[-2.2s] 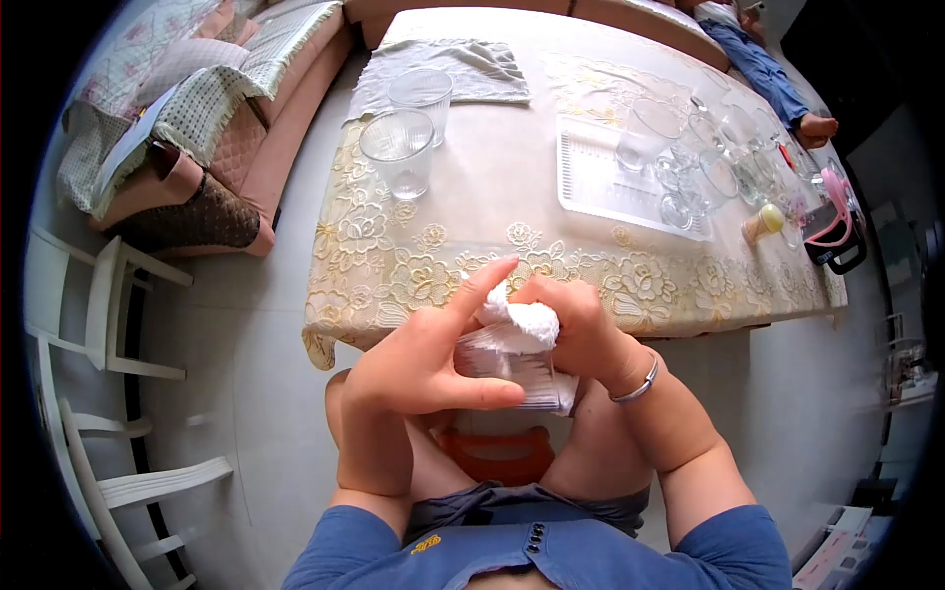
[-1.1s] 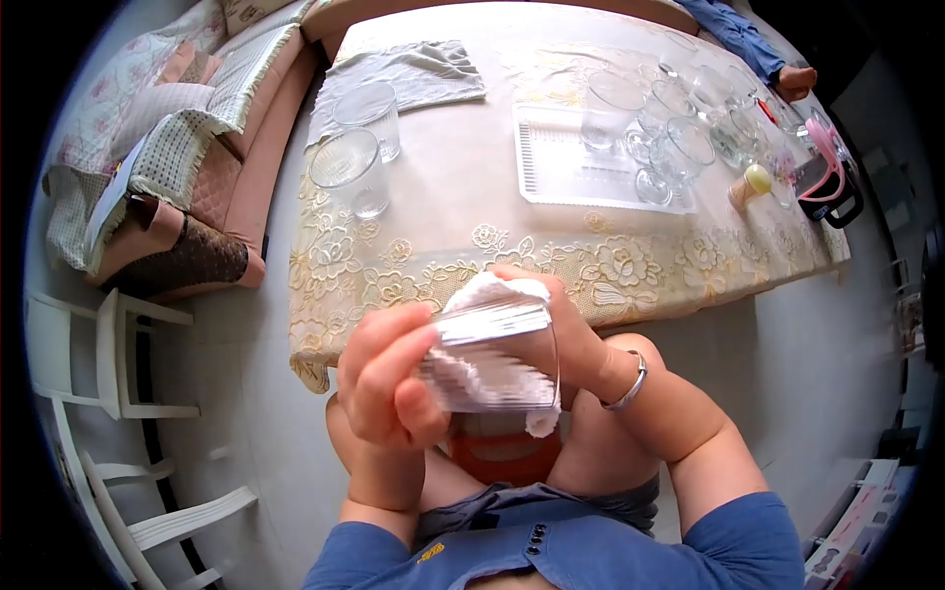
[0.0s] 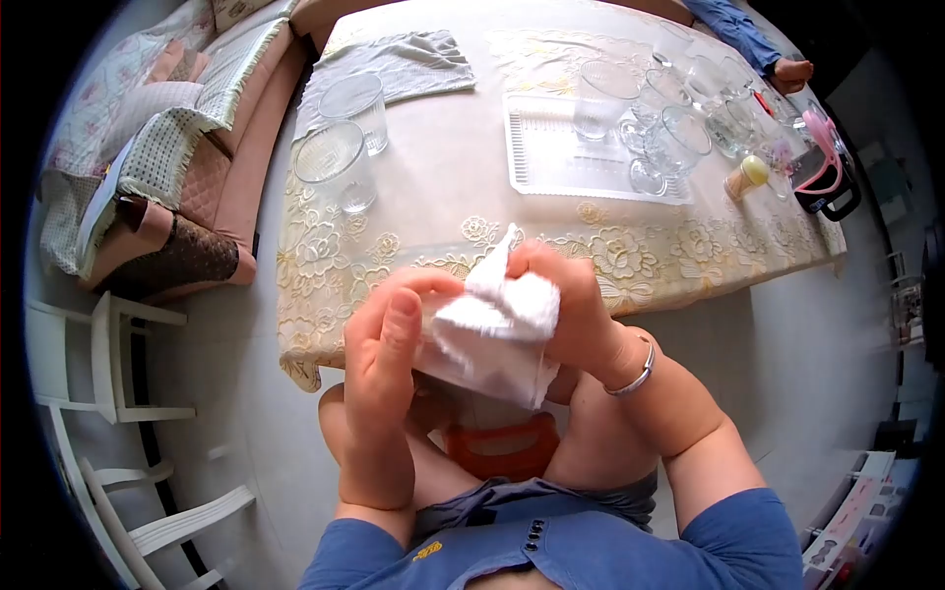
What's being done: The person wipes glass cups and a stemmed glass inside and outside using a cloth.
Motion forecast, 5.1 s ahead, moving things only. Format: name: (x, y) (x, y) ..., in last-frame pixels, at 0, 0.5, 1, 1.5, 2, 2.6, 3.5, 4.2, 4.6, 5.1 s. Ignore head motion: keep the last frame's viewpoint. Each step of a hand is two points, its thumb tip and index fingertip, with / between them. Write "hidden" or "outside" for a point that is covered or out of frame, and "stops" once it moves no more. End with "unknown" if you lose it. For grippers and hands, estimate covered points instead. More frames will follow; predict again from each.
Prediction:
left hand: (409, 289)/(452, 294) (433, 337)/(442, 302) (407, 315)/(440, 304) (431, 331)/(447, 293) (420, 329)/(438, 301) (441, 385)/(432, 323) (445, 375)/(435, 309) (434, 352)/(425, 303) (411, 300)/(438, 298) (411, 285)/(440, 287)
right hand: (483, 303)/(498, 280) (462, 320)/(473, 302) (467, 313)/(484, 294) (472, 315)/(489, 291) (469, 320)/(494, 300) (454, 339)/(462, 322) (453, 338)/(459, 318) (460, 333)/(471, 315) (475, 323)/(491, 298) (476, 314)/(490, 293)

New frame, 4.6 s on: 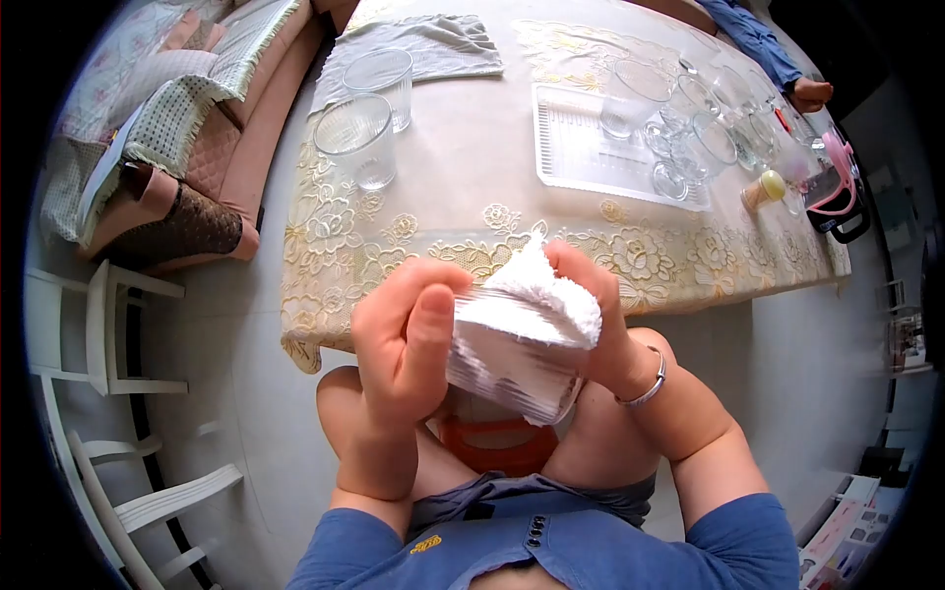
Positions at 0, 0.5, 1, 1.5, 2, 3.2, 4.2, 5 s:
ribbed clear glass tumbler: (509, 354) (502, 345) (529, 341) (536, 309) (488, 310) (486, 281) (484, 325) (497, 310)
white textured cloth: (534, 308) (525, 307) (538, 309) (547, 285) (523, 293) (574, 293) (531, 306) (535, 322)
left hand: (445, 284)/(467, 284) (446, 268)/(472, 273) (486, 342)/(481, 299) (540, 356)/(501, 285) (543, 369)/(489, 236) (532, 340)/(418, 212) (528, 393)/(478, 221) (523, 367)/(519, 261)
right hand: (502, 313)/(521, 289) (502, 304)/(520, 283) (490, 323)/(489, 298) (504, 291)/(499, 272) (528, 248)/(487, 240) (495, 329)/(491, 239) (489, 311)/(494, 276) (483, 297)/(492, 288)

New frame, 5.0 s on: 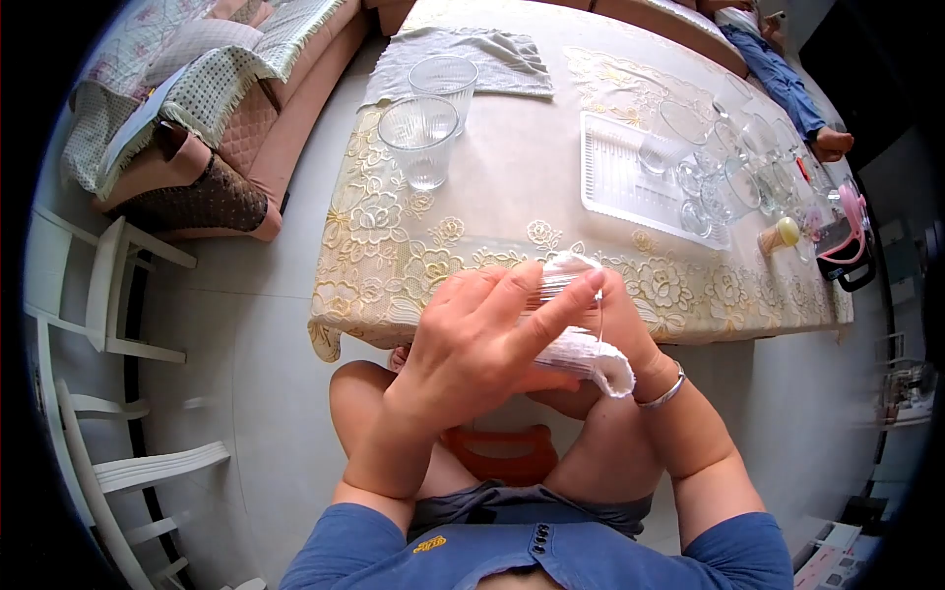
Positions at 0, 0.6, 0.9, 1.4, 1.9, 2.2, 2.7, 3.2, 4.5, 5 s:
ribbed clear glass tumbler: (549, 316) (557, 322) (585, 308) (576, 313) (559, 320) (569, 306) (568, 288) (586, 232) (524, 96) (524, 96)
white textured cloth: (579, 332) (580, 296) (603, 318) (596, 325) (581, 333) (591, 328) (631, 305) (624, 269) (607, 211) (640, 239)
left hand: (566, 371)/(584, 272) (528, 367)/(528, 264) (546, 342)/(560, 280) (549, 341)/(574, 289) (559, 369)/(577, 277) (561, 339)/(575, 289) (591, 338)/(512, 248) (593, 283)/(547, 193) (552, 152)/(517, 124) (697, 159)/(647, 104)
right hand: (536, 304)/(542, 296) (556, 293)/(564, 271) (564, 287)/(551, 267) (552, 294)/(557, 273) (546, 296)/(554, 282) (560, 289)/(554, 266) (559, 317)/(572, 251) (570, 260)/(586, 210) (576, 206)/(588, 173) (616, 232)/(622, 211)

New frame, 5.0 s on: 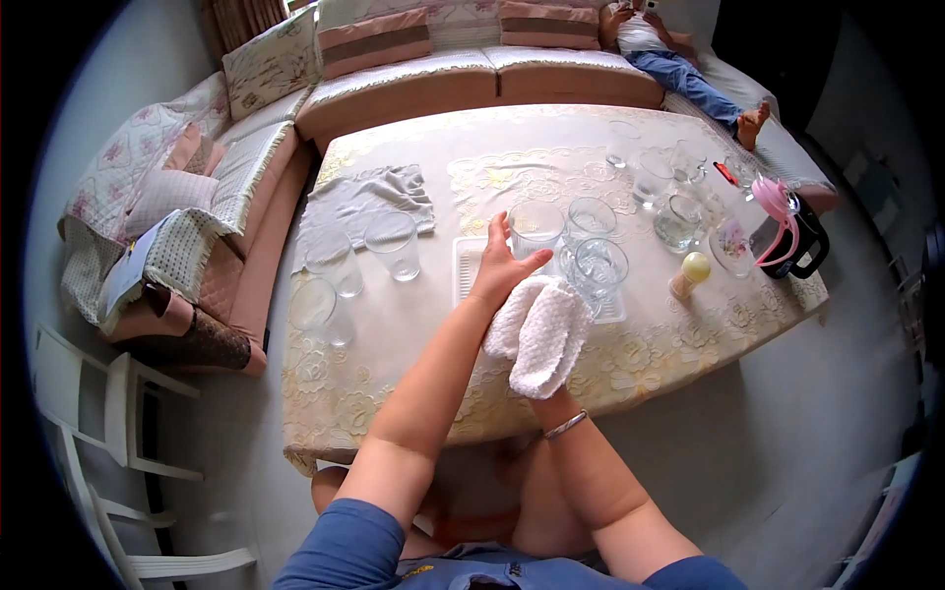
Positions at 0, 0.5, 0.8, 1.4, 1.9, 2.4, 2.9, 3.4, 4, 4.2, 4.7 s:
ribbed clear glass tumbler: (534, 236) (497, 246) (461, 360) (432, 442) (424, 442) (399, 451) (390, 459) (394, 451) (394, 462) stops
white textured cloth: (540, 332) (548, 332) (513, 367) (460, 444) (443, 433) (414, 434) (408, 437) (416, 446) (415, 451) (415, 443) (413, 460)
left hand: (553, 251)/(503, 212) (515, 270)/(470, 221) (488, 383)/(473, 325) (453, 485)/(440, 418) (374, 432)/(380, 414) (341, 422)/(364, 419) (344, 428)/(358, 424) (361, 446)/(358, 428) (339, 458)/(351, 445) (352, 443)/(360, 432) (340, 479)/(348, 449)
right hand: (513, 334)/(520, 311) (510, 334)/(529, 300) (486, 349)/(485, 330) (427, 424)/(441, 399) (410, 424)/(411, 414) (391, 435)/(396, 420) (386, 431)/(393, 419) (387, 437)/(392, 428) (383, 452)/(385, 438) (389, 438)/(398, 424) (378, 457)/(381, 447)

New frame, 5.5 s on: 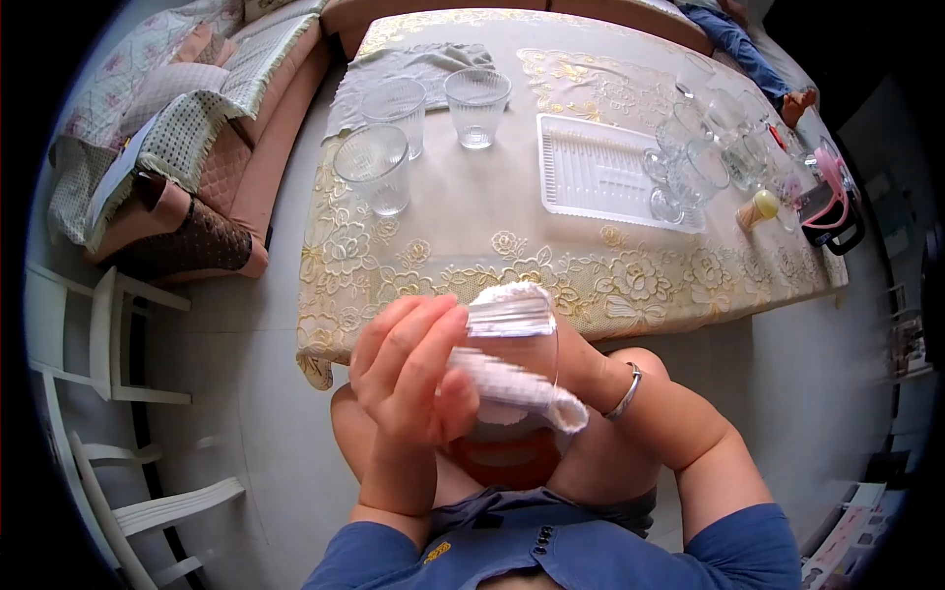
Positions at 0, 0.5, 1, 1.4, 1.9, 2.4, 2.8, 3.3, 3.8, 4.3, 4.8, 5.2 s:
ribbed clear glass tumbler: (502, 354) (503, 365) (513, 340) (491, 359) (493, 360) (512, 340) (455, 306) (518, 320) (488, 316) (490, 315) (495, 325) (496, 356)
white textured cloth: (514, 357) (512, 336) (528, 340) (513, 346) (512, 351) (542, 335) (546, 347) (567, 337) (558, 304) (544, 304) (513, 320) (514, 338)
left hand: (465, 352)/(460, 312) (448, 331)/(452, 301) (477, 314)/(463, 289) (474, 312)/(468, 312) (450, 339)/(456, 301) (545, 384)/(520, 286) (540, 384)/(397, 251) (560, 363)/(450, 270) (521, 349)/(479, 260) (518, 350)/(490, 254) (509, 363)/(495, 275) (514, 420)/(500, 295)
right hand: (462, 357)/(461, 342) (473, 343)/(482, 320) (482, 333)/(482, 315) (485, 332)/(494, 314) (481, 337)/(480, 321) (510, 306)/(501, 299) (491, 355)/(478, 290) (495, 368)/(490, 276) (513, 312)/(497, 267) (515, 285)/(505, 254) (483, 335)/(486, 287) (489, 342)/(495, 307)

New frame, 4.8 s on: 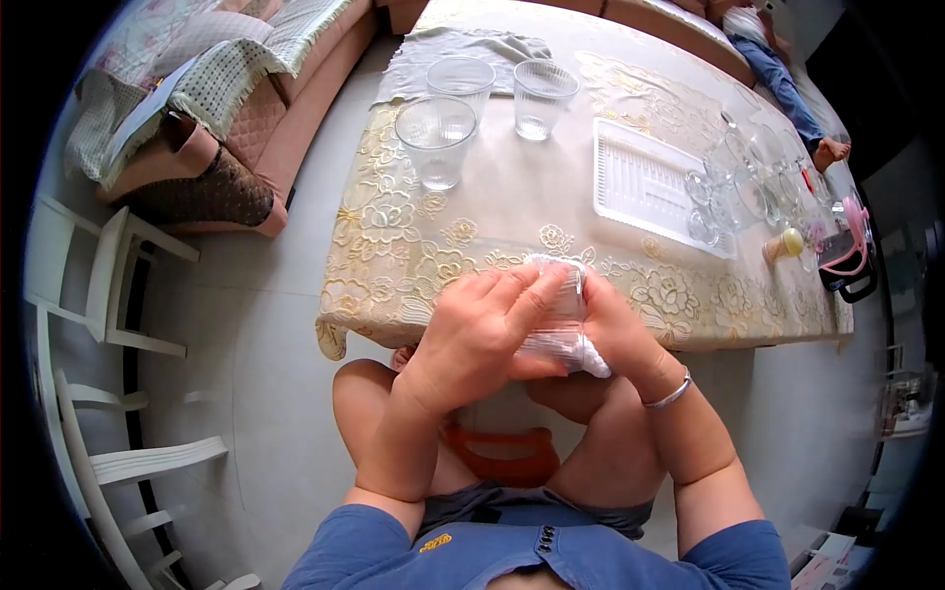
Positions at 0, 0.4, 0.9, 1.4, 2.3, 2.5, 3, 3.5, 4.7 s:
ribbed clear glass tumbler: (546, 316) (545, 347) (541, 350) (557, 339) (553, 351) (554, 317) (542, 299) (538, 290) (567, 292)
white textured cloth: (563, 314) (560, 332) (554, 314) (569, 305) (564, 315) (564, 291) (556, 289) (545, 293) (573, 281)
left hand: (552, 356)/(560, 266) (556, 414)/(565, 286) (504, 285)/(513, 305) (501, 276)/(517, 274) (494, 277)/(522, 288) (500, 262)/(527, 274) (495, 243)/(525, 259) (492, 241)/(525, 257) (522, 230)/(536, 249)
right hand: (532, 324)/(537, 277) (535, 333)/(546, 299) (537, 324)/(557, 301) (540, 321)/(540, 293) (540, 318)/(545, 291) (549, 292)/(551, 272) (549, 277)/(548, 270) (544, 274)/(542, 261) (556, 269)/(559, 251)

